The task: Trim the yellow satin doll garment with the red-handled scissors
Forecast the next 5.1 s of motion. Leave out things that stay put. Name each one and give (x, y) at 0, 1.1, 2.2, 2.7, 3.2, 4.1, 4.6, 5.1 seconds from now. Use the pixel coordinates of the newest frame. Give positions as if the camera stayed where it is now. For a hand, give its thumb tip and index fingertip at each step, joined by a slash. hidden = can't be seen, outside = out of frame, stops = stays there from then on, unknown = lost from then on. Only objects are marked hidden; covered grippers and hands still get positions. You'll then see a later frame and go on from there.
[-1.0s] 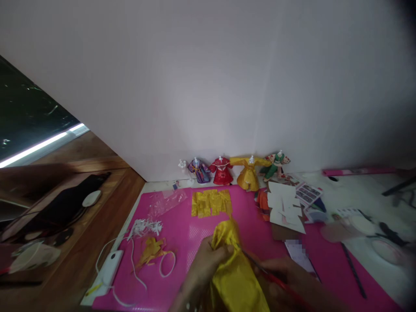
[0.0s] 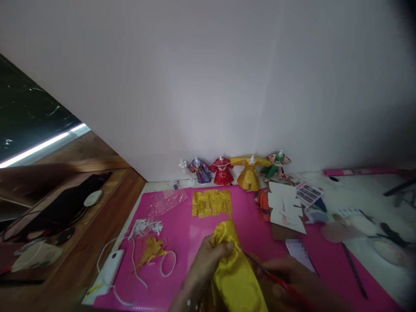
yellow satin doll garment: (234, 270) (236, 271) (235, 273) (235, 272) (231, 269) (239, 280) (238, 283) (238, 286)
red-handled scissors: (268, 274) (267, 272) (267, 272) (268, 275) (280, 272) (256, 272) (255, 293) (256, 290)
left hand: (235, 245)/(237, 243) (239, 248)/(241, 249) (242, 251)/(243, 250) (240, 252)/(232, 257) (232, 243)/(228, 248) unknown
right hand: (269, 297)/(260, 295) (264, 294)/(252, 289) (269, 298)/(258, 295) (266, 295)/(251, 289) (264, 279)/(253, 257) (256, 280)/(239, 252) (256, 305)/(235, 283) (252, 302)/(236, 278)

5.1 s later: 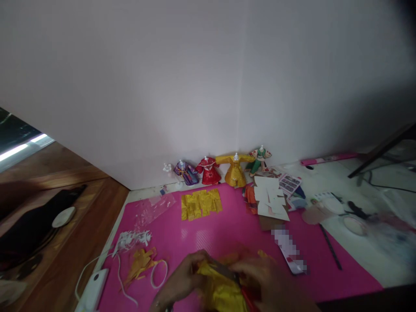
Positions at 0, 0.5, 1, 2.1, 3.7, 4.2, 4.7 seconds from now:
yellow satin doll garment: (224, 286) (219, 279) (226, 281) (224, 279) (214, 275) (216, 274) (218, 270)
red-handled scissors: (240, 288) (238, 273) (249, 253) (245, 256) (249, 290) (253, 288) (252, 285)
left hand: (202, 285)/(213, 273) (213, 252)/(220, 254) (224, 264)/(224, 250) (226, 256)/(226, 237) (213, 247)/(212, 238) (216, 246)/(217, 244) (220, 244)/(221, 240)
right hand: (237, 300)/(220, 279) (233, 281)/(220, 260) (240, 261)/(230, 243) (238, 262)/(221, 239) outside/(232, 292) (257, 304)/(240, 296) unknown

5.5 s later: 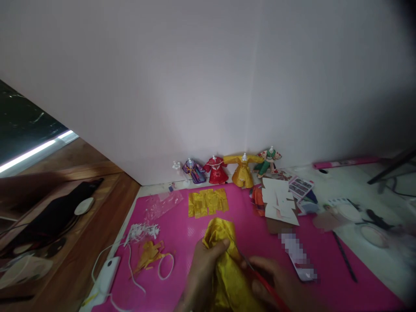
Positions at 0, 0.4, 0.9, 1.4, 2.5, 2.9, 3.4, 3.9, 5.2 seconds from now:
right hand: (248, 283)/(236, 273) (248, 280)/(234, 271) (248, 282)/(236, 273) (247, 280)/(235, 270) (253, 277)/(240, 273) (253, 277)/(240, 272) (252, 277)/(243, 278) (251, 278)/(242, 279) unknown

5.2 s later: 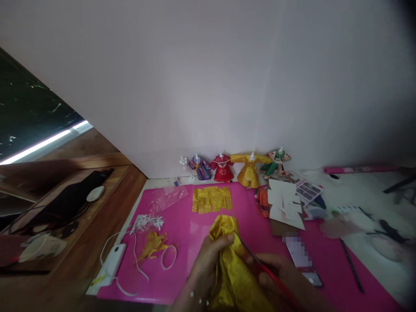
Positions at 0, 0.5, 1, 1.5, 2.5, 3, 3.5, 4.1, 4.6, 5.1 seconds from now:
yellow satin doll garment: (234, 265) (234, 266) (234, 265) (233, 265) (246, 262) (244, 261) (248, 261) (245, 262) stops
red-handled scissors: hidden (263, 268) (262, 267) (262, 257) (262, 237) (266, 242) (262, 240) (263, 239) (260, 239) (268, 239)
left hand: (234, 237)/(235, 226) (234, 237)/(234, 225) (234, 235)/(234, 225) (233, 233)/(234, 224) (256, 256)/(262, 248) (237, 261)/(234, 255) (233, 241)/(239, 230) (249, 252)/(252, 241) (249, 241)/(249, 239) (248, 245)/(244, 237)

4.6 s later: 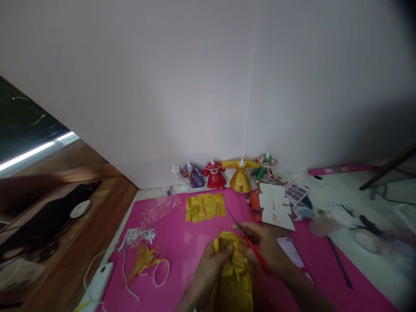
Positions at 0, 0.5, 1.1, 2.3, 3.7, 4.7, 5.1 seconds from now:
yellow satin doll garment: (234, 270) (233, 269) (225, 266) (228, 267) (228, 269) stops
red-handled scissors: (249, 243) (256, 242) (259, 276) (253, 270) stops
left hand: (237, 245)/(239, 244) (237, 249)/(235, 242) (225, 239)/(223, 237) (228, 242)/(228, 243) (229, 243)/(229, 242) stops
right hand: (240, 248)/(231, 233) (243, 238)/(241, 224) (259, 291)/(249, 290) (246, 277)/(240, 277) (249, 279)/(243, 281) (248, 282)/(242, 281) (249, 282)/(243, 283)

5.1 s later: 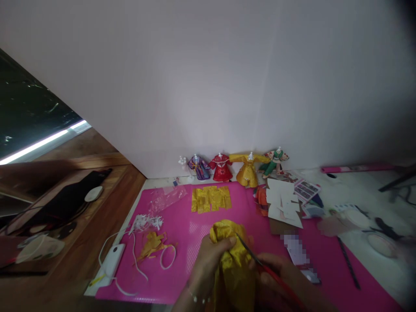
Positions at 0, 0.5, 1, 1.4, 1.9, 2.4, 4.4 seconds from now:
yellow satin doll garment: (235, 263) (236, 262) (235, 262) (236, 267) (244, 272) (238, 274) (232, 262)
red-handled scissors: (262, 266) (262, 265) (262, 265) (289, 242) (263, 244) (263, 246) (271, 279)
left hand: (236, 239)/(237, 237) (236, 238)/(237, 236) (236, 238)/(236, 234) (244, 250)/(242, 242) (254, 266)/(256, 256) (240, 260)/(244, 251) (229, 231)/(228, 239)
right hand: (258, 276)/(250, 275) (257, 276)/(250, 274) (257, 277)/(249, 271) (278, 256)/(271, 236) (250, 250)/(244, 235) (246, 254)/(241, 238) (269, 302)/(255, 287)

